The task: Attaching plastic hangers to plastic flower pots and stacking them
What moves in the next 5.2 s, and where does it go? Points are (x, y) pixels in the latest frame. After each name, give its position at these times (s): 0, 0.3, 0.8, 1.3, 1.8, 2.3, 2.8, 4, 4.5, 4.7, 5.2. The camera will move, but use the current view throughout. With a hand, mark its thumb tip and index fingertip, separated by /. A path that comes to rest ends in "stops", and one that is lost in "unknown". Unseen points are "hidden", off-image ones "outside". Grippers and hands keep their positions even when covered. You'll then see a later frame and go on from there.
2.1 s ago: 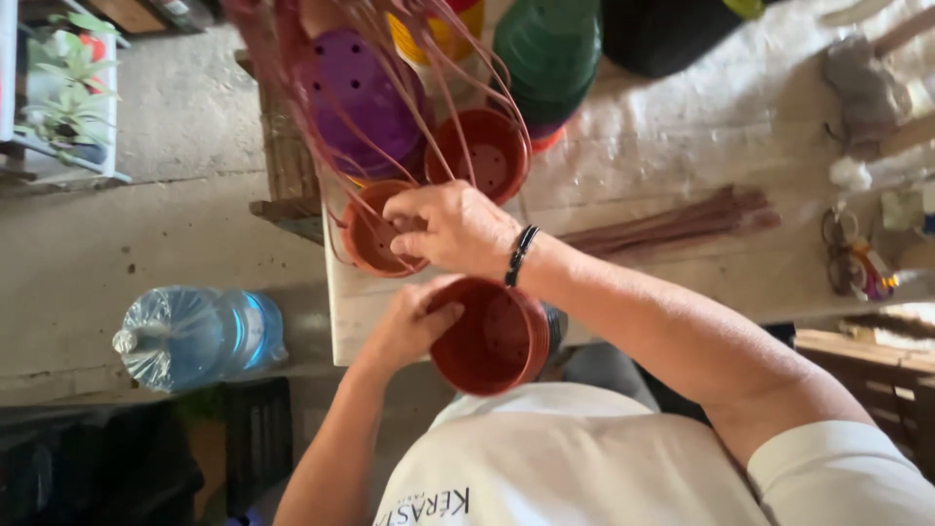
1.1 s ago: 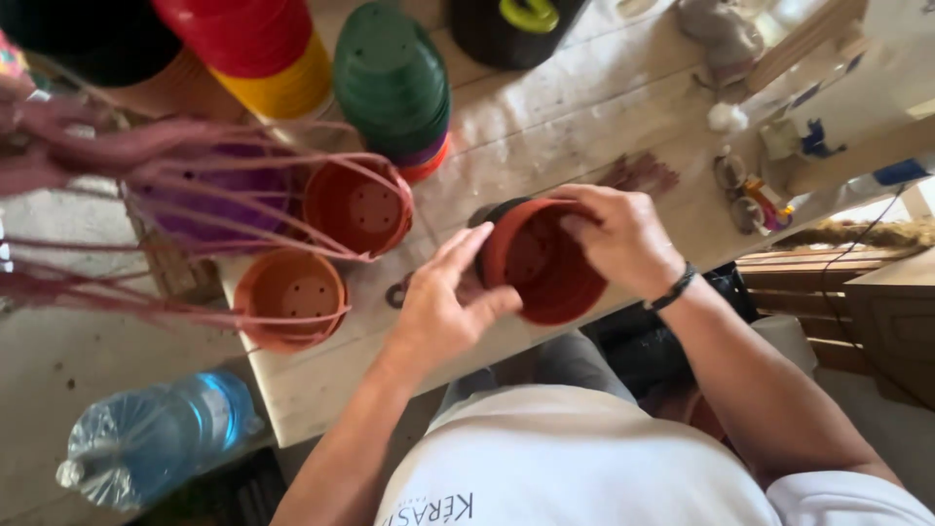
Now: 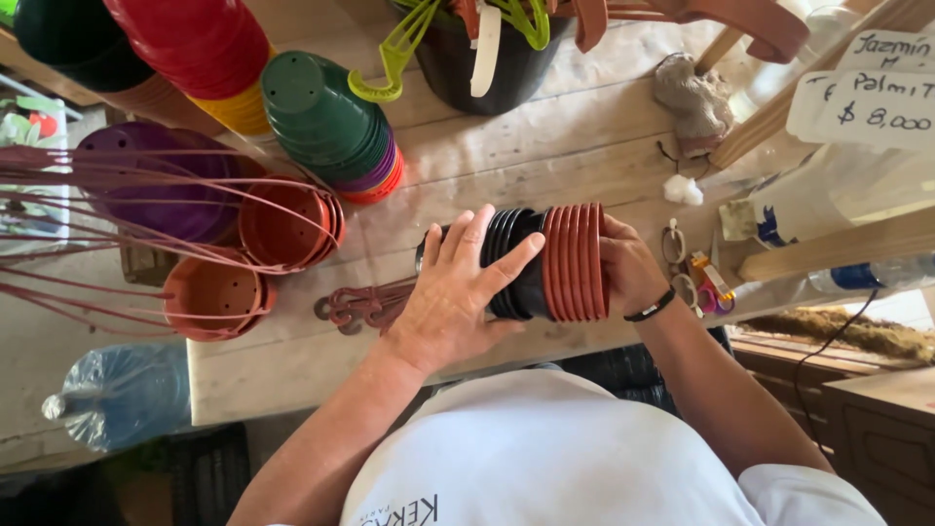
stack of black plastic pots: (504, 263) (491, 251) (474, 227) (420, 225) (422, 270) (587, 231) (637, 104) stops
terracotta plastic pot (base of nested stack): (570, 263) (550, 247) (524, 231) (554, 151) (488, 143) stops
terracotta plastic pot hanger: hidden hidden hidden hidden hidden hidden (488, 293) (454, 317) (482, 295) (532, 260) (575, 258)
left hand: (512, 331)/(538, 236) (505, 313)/(521, 223) (478, 282)/(476, 208) (421, 274)/(391, 253) (409, 320)/(379, 300) (456, 307)/(447, 252) (391, 343)/(390, 321) (346, 342)/(333, 301) (401, 328)/(391, 285) (390, 323)/(393, 293) (386, 332)/(393, 306)
right hand: (578, 239)/(574, 217) (549, 226)/(547, 199) (540, 216)/(545, 193) (571, 160)/(580, 136) (530, 188)/(532, 178) (595, 230)/(603, 209) (653, 116)/(662, 121) (478, 305)/(476, 302) (500, 302)/(487, 293) (548, 290)/(535, 285) (612, 298)/(599, 294)

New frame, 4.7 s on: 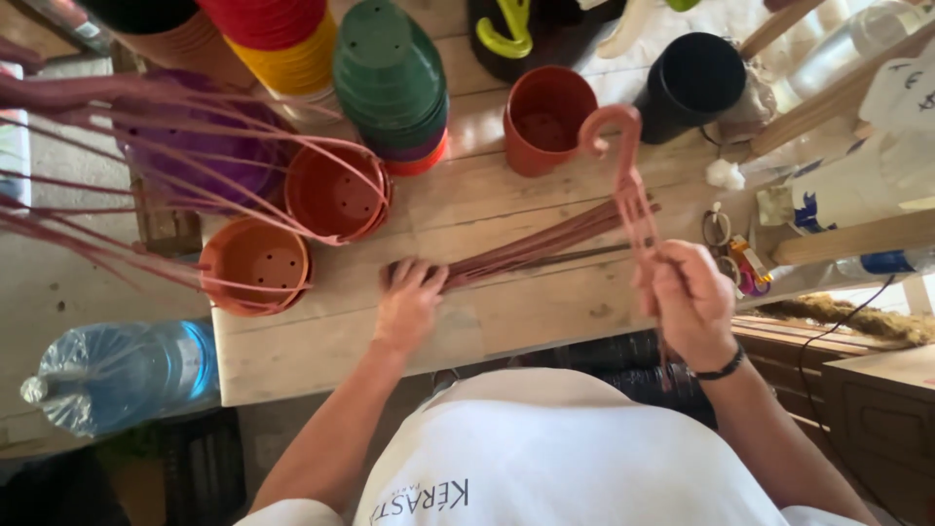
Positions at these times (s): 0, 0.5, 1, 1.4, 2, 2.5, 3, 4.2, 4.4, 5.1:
terracotta plastic pot (base of nested stack): (549, 118) (549, 118) (549, 118) (499, 214) (480, 255) (482, 267) (483, 269) (472, 280) (469, 278) (454, 317)
terracotta plastic pot: hidden hidden hidden hidden hidden (522, 241) (594, 164) (578, 107) stops
terracotta plastic pot hanger: (640, 234) (689, 230) (745, 234) (614, 246) (545, 244) (530, 246) (575, 218) (486, 248) (486, 241) (539, 306)
left hand: (439, 300)/(445, 269) (439, 309)/(449, 282) (529, 163)/(528, 151) (463, 259)/(475, 250) (499, 327)/(460, 213) (490, 314)/(477, 228) (497, 314)/(478, 224) (486, 330)/(453, 232) (479, 323)/(447, 233) (467, 389)/(428, 259)
right hand: (660, 264)/(645, 259) (720, 274)/(702, 270) (726, 302)/(723, 284) (605, 273)/(613, 264) (513, 282)/(513, 266) (539, 279)/(552, 287) (595, 222)/(590, 199) (513, 247)/(509, 235) (514, 249)/(509, 232) (524, 270)/(525, 255)

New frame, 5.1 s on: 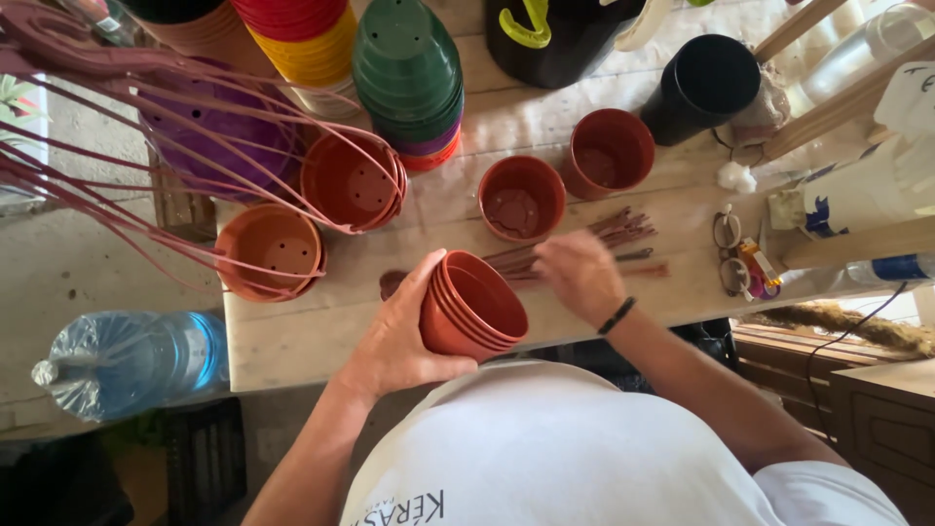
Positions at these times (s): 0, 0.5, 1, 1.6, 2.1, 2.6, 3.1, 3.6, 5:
stack of black plastic pots: (703, 88) (703, 88) (703, 88) (703, 88) (703, 88) (703, 88) (703, 53) (695, 56) (695, 56)
terracotta plastic pot (base of nested stack): (467, 307) (459, 321) (455, 316) (501, 285) (518, 287) (507, 289) (504, 293) (516, 282) (426, 331)
terracotta plastic pot: (522, 199) (514, 197) (514, 121) stops
terracotta plastic pot: hidden hidden hidden hidden (595, 220) (654, 158) stops
left hand: (481, 376)/(445, 247) (480, 387)/(432, 262) (485, 378)/(419, 258) (512, 340)/(488, 232) (524, 341)/(507, 233) (524, 344)/(481, 239) (529, 345)/(474, 244) (537, 337)/(486, 234) (458, 382)/(400, 281)
right hand: (537, 264)/(538, 250) (571, 212)/(543, 174) (554, 147)/(540, 131) (538, 294)/(532, 290) (648, 242)/(650, 240) (667, 197)/(679, 177) (702, 103)/(704, 85) (582, 235)/(583, 218) (485, 258)/(482, 243)

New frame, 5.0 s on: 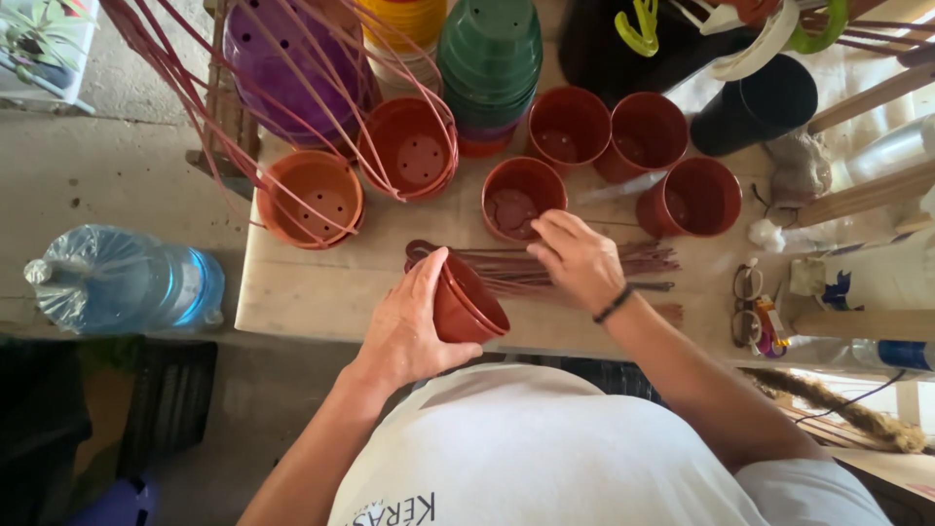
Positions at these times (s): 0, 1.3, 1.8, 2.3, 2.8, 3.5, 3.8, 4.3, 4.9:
terracotta plastic pot (base of nested stack): (462, 301) (502, 270) (533, 252) (499, 244) (440, 258) (559, 302) (573, 307) (574, 316) (574, 316)
terracotta plastic pot hanger: (643, 310) (643, 310) (643, 310) (643, 310) (555, 295) (628, 253) (710, 234) (875, 302) (857, 322)
left hand: (483, 357)/(446, 247) (474, 306)/(457, 234) (488, 276)/(486, 226) (494, 305)/(486, 297) (442, 307)/(425, 314) (539, 335)/(536, 333) (557, 354)/(573, 316) (617, 315)/(626, 296) (605, 271)/(609, 262)
right hand: (529, 246)/(529, 231) (611, 247)/(613, 232) (573, 302)/(574, 280) (554, 289)/(546, 267) (564, 303)/(568, 299) (664, 294)/(662, 293) (706, 294)/(699, 291) (786, 308)/(785, 295) (723, 302)/(712, 288)

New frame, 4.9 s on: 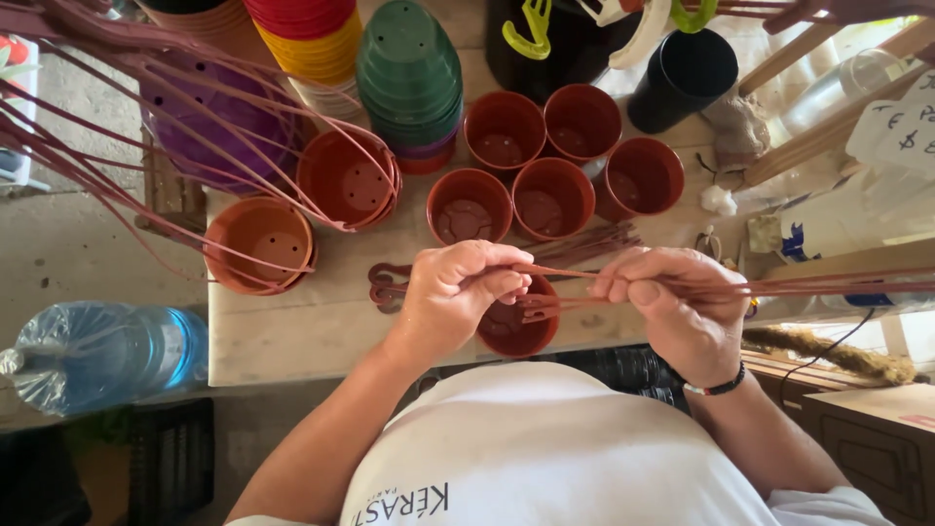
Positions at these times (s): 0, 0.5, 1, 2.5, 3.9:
terracotta plastic pot (base of nested stack): (517, 319) (517, 319) (516, 311) (586, 282) (518, 309)
terracotta plastic pot hanger: (760, 288) (756, 306) (753, 323) (785, 409) (845, 403)
left hand: (525, 276)/(527, 267) (542, 290)/(542, 287) (495, 288)/(493, 271) (567, 325)/(557, 294) (483, 297)/(487, 220)
right hand: (632, 290)/(623, 277) (581, 299)/(582, 283) (578, 290)/(580, 284) (627, 257)/(632, 249) (695, 344)/(677, 329)

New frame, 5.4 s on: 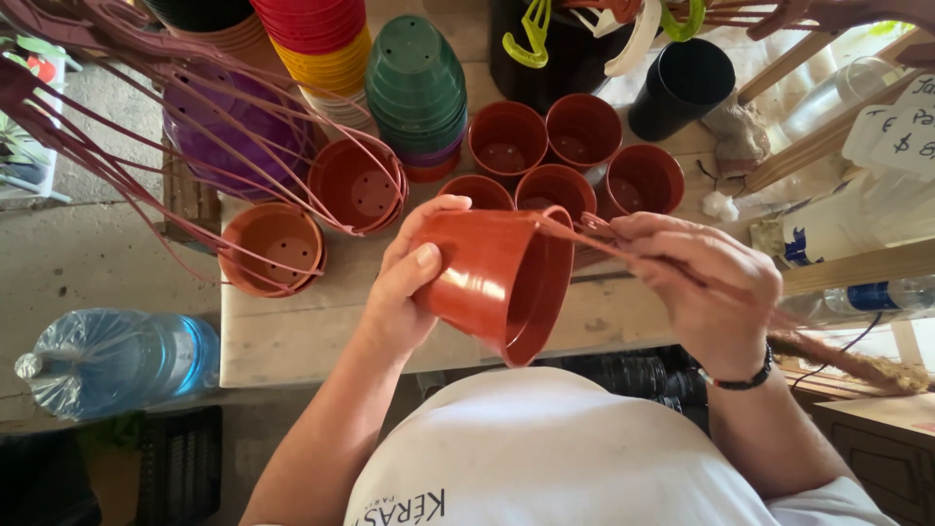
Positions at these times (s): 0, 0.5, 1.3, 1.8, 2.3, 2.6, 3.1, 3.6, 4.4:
terracotta plastic pot (base of nested stack): (497, 282) (509, 270) (552, 321) (543, 295) (546, 290) (545, 286) (550, 293) stops
terracotta plastic pot hanger: (782, 324) (776, 240) (780, 249) (767, 306) (776, 305) (774, 284) (765, 272) (765, 264) (753, 257)
left hand: (434, 254)/(465, 209) (432, 267)/(460, 212) (528, 386)/(529, 304) (517, 354)/(495, 304) (517, 339)/(491, 300) (523, 338)/(493, 297) (526, 341)/(493, 307) (528, 335)/(496, 314) (523, 346)/(504, 298)
right hand: (627, 264)/(631, 249) (558, 285)/(558, 263) (574, 271)/(577, 260) (591, 252)/(593, 239) (626, 245)/(625, 235) (640, 245)/(631, 228) (622, 240)/(618, 237) (622, 236)/(619, 219) (601, 227)/(582, 231)

